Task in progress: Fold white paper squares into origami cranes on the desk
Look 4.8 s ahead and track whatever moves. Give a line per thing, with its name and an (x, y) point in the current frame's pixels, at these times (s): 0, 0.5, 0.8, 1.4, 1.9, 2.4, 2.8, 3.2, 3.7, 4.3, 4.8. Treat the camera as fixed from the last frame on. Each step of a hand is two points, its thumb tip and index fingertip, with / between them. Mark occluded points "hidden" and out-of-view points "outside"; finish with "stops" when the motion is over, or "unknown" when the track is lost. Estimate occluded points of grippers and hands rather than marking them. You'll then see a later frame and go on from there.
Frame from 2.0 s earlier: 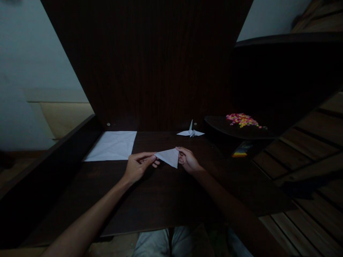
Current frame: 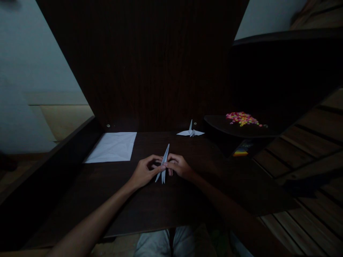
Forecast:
white origami paper square: (164, 164) (170, 160) (171, 161) (175, 161) (160, 153) (155, 157) (155, 158) (161, 154) (164, 151) (166, 152) (164, 154)
left hand: (165, 168)/(165, 162) (156, 160)/(158, 153) (164, 173)/(169, 161) (162, 169)/(168, 163) (147, 149)/(148, 152) (149, 149)/(146, 154) (149, 149)/(147, 155) (150, 150)/(148, 153) (148, 150)/(145, 151) (151, 155)/(147, 145) (153, 158)/(152, 153)
right hand: (164, 164)/(166, 165) (177, 156)/(180, 159) (177, 155)/(173, 156) (177, 154)/(174, 156) (179, 155)/(183, 159) (165, 168)/(165, 157) (165, 172)/(162, 160) (177, 152)/(173, 153) (184, 143)/(183, 146) (178, 147)/(180, 143) (176, 148)/(176, 145)

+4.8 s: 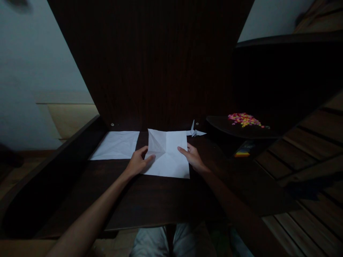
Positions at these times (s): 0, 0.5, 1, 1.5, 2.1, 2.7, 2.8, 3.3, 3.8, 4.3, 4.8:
white origami paper square: (167, 153) (159, 143) (160, 150) (161, 148) (162, 149) (163, 149) (163, 149) (162, 150) (163, 149) (164, 149) (165, 151)
left hand: (156, 156)/(155, 152) (148, 147)/(145, 143) (147, 148)/(144, 144) (151, 150)/(144, 144) (157, 155)/(152, 150) (156, 155)/(151, 147) (156, 155)/(151, 148) (157, 155)/(153, 152) (156, 154)/(152, 150) (156, 157)/(155, 156) (157, 159)/(157, 154)
right hand: (178, 148)/(178, 144) (177, 150)/(179, 148) (181, 147)/(180, 146) (176, 151)/(177, 141) (174, 153)/(178, 143) (176, 150)/(177, 144) (176, 150)/(177, 145) (176, 150)/(177, 146) (177, 149)/(178, 146) (178, 148)/(179, 146) (179, 146)/(178, 146)

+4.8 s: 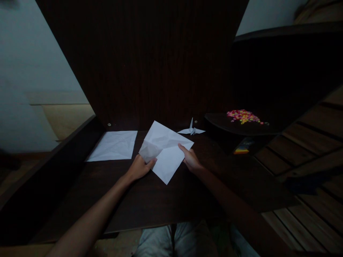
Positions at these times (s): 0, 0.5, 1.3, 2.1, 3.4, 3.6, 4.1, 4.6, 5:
left hand: (155, 159)/(156, 154) (155, 157)/(156, 151) (153, 153)/(151, 155) (151, 153)/(149, 152) (155, 156)/(151, 149) (154, 155)/(150, 148) (149, 155)/(147, 152) (153, 157)/(149, 158) (156, 160)/(152, 156)
right hand: (178, 145)/(177, 145) (181, 144)/(179, 143) (176, 148)/(175, 145) (179, 146)/(176, 143) (182, 143)/(176, 142) (182, 143)/(177, 141) (178, 150)/(174, 150) stops

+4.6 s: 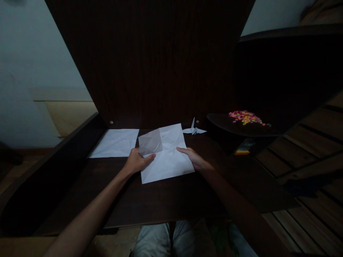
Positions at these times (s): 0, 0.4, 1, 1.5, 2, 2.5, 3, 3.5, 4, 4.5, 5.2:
left hand: (155, 156)/(150, 156) (157, 158)/(153, 155) (153, 155)/(149, 153) (154, 155)/(151, 154) (153, 155)/(150, 151) (154, 157)/(152, 152) (156, 157)/(153, 157) (153, 152)/(149, 152) (153, 152)/(151, 150) (160, 159)/(158, 153) (145, 145)/(145, 139)
right hand: (176, 150)/(173, 151) (175, 149)/(173, 150) (175, 150)/(173, 152) (175, 152)/(173, 153) (174, 155)/(175, 137) (174, 159)/(170, 149) (173, 158)/(169, 148) (180, 149)/(175, 139) (169, 158)/(170, 147) (174, 153)/(176, 148) (178, 152)/(176, 145)

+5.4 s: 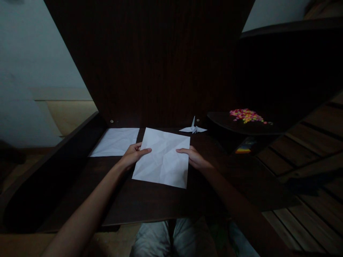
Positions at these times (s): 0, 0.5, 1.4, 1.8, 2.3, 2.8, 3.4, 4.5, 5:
white origami paper square: (163, 156) (152, 132) (167, 150) (169, 146) (166, 151) stops
left hand: (152, 150)/(151, 146) (138, 143)/(141, 139) (154, 156)/(148, 138) (146, 144)/(134, 137) (155, 151)/(152, 148) (157, 155)/(153, 146) (158, 159)/(154, 147) (151, 148)/(141, 135) (150, 157)/(154, 146)
right hand: (177, 151)/(176, 146) (186, 138)/(179, 138) (175, 150)/(178, 143) (180, 144)/(182, 140) (176, 148)/(177, 143) (176, 148)/(178, 143) (173, 156)/(173, 153) (175, 155)/(176, 151) (176, 156)/(175, 153)

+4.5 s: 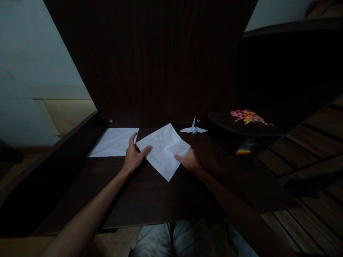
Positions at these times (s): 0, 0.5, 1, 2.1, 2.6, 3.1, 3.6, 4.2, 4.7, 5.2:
white origami paper square: (167, 151) (166, 152) (163, 155) (167, 151) (165, 154) (164, 155) (164, 158) (164, 158) (165, 159) (167, 161)
left hand: (151, 148)/(141, 136) (150, 157)/(154, 147) (148, 159)/(151, 146) (157, 161)/(156, 155) (156, 171)/(162, 167) (159, 172)/(162, 158) (159, 169)/(154, 141) (160, 169)/(160, 150) (162, 173)/(162, 155) (160, 161)/(161, 156)

